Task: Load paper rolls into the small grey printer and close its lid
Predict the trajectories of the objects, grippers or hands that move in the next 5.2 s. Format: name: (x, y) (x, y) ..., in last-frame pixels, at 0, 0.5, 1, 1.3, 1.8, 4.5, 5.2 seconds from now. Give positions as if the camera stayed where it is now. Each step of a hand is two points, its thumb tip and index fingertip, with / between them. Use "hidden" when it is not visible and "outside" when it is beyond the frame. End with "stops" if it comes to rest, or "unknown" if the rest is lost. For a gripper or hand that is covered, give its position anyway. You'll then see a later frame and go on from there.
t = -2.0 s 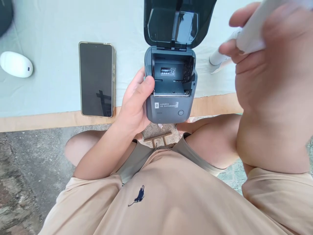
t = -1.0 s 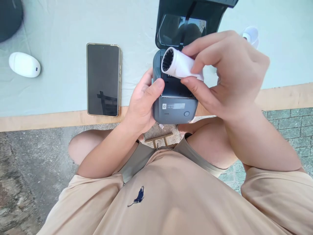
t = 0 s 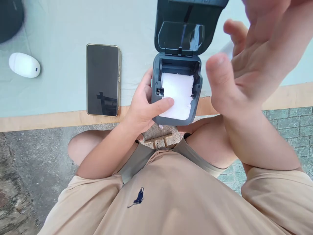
white paper roll with wide black core: (177, 87) (178, 86) (173, 113) (170, 118) (174, 119) (302, 15) (259, 35)
left hand: (175, 93)/(169, 70) (177, 100)/(169, 67) (170, 91)/(164, 63) (168, 86)/(166, 68) (167, 95)/(167, 70) (163, 72)/(177, 65) (162, 74)/(174, 68)

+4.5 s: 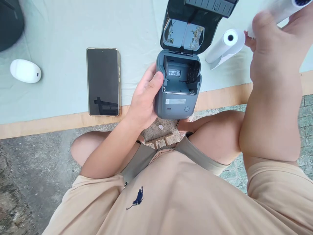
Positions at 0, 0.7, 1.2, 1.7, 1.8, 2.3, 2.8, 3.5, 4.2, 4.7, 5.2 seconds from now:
small grey printer with hinged lid: (179, 84) (176, 85) (176, 85) (175, 86) (174, 85) (173, 85) (173, 83) (173, 87) (172, 87) (172, 79) (171, 83)
white paper roll with wide black core: (280, 12) (259, 21) (243, 28) stops
white paper roll with narrow core: (224, 47) (224, 46) (214, 51) (196, 60) (187, 65) (173, 77) (173, 81) (175, 87) (174, 104) (169, 106) (171, 110)
left hand: (161, 69)/(173, 62) (160, 71)/(170, 65) (159, 71)/(171, 66) (159, 70)/(168, 63) (160, 71)/(169, 64) (156, 67)/(168, 57) (171, 86)/(167, 67) (174, 98)/(160, 62) (169, 109)/(157, 60) unknown
right hand: (256, 21)/(266, 10) (206, 61)/(215, 33) unknown

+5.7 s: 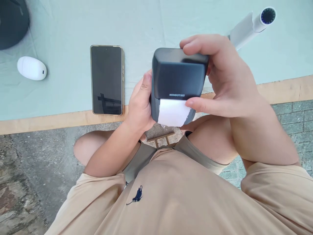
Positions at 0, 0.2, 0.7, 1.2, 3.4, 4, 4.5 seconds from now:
small grey printer with hinged lid: (178, 85) (180, 85) (184, 86) (178, 84) (179, 83) (177, 80) (183, 77)
white paper roll with wide black core: (255, 26) (255, 26) (255, 26) (255, 26) (200, 62) (180, 79) (184, 89)
white paper roll with narrow core: (173, 112) (180, 85) (184, 86) (293, 24) (223, 58) stops
left hand: (148, 69)/(169, 74) (157, 66)/(177, 71) (170, 74)/(180, 68) (160, 69)/(173, 64) (171, 78)/(170, 63) (168, 76)/(167, 60) (185, 98)/(173, 64)
right hand: (186, 106)/(178, 55) (218, 63)/(219, 32) (186, 86)/(182, 71) unknown

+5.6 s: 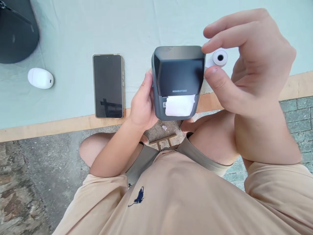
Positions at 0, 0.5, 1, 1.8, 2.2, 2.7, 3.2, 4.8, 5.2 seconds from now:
white paper roll with wide black core: (179, 106) (173, 106) (178, 78) (230, 47) (255, 33) (243, 39) stops
white paper roll with narrow core: (218, 59) (218, 59) (218, 59) (218, 59) (218, 59) (215, 56) hidden (178, 79) (186, 83)
left hand: (149, 67)/(174, 66) (149, 71)/(172, 71) (159, 72)/(174, 65) (162, 74)/(173, 64) (162, 72)/(176, 65) (160, 72)/(175, 59) (162, 71)/(178, 60) (175, 92)/(169, 69) (181, 105)/(164, 57)
right hand: (208, 74)/(200, 58) (194, 94)/(194, 59) unknown

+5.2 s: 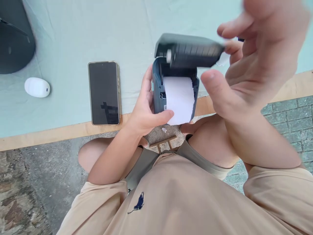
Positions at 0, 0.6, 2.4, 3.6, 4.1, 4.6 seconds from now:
white paper roll with narrow core: (179, 91) (181, 110) (175, 88) (282, 30) (261, 44) (261, 44)
left hand: (176, 112)/(158, 63) (176, 119)/(156, 60) (156, 83)/(169, 80) (155, 79)/(170, 80) (155, 78)/(169, 83) (154, 78)/(171, 78)
right hand: (196, 99)/(188, 79) (188, 92)/(178, 83) (197, 45)/(193, 48) (249, 41)/(278, 25) (292, 23)/outside (287, 39)/(257, 30)

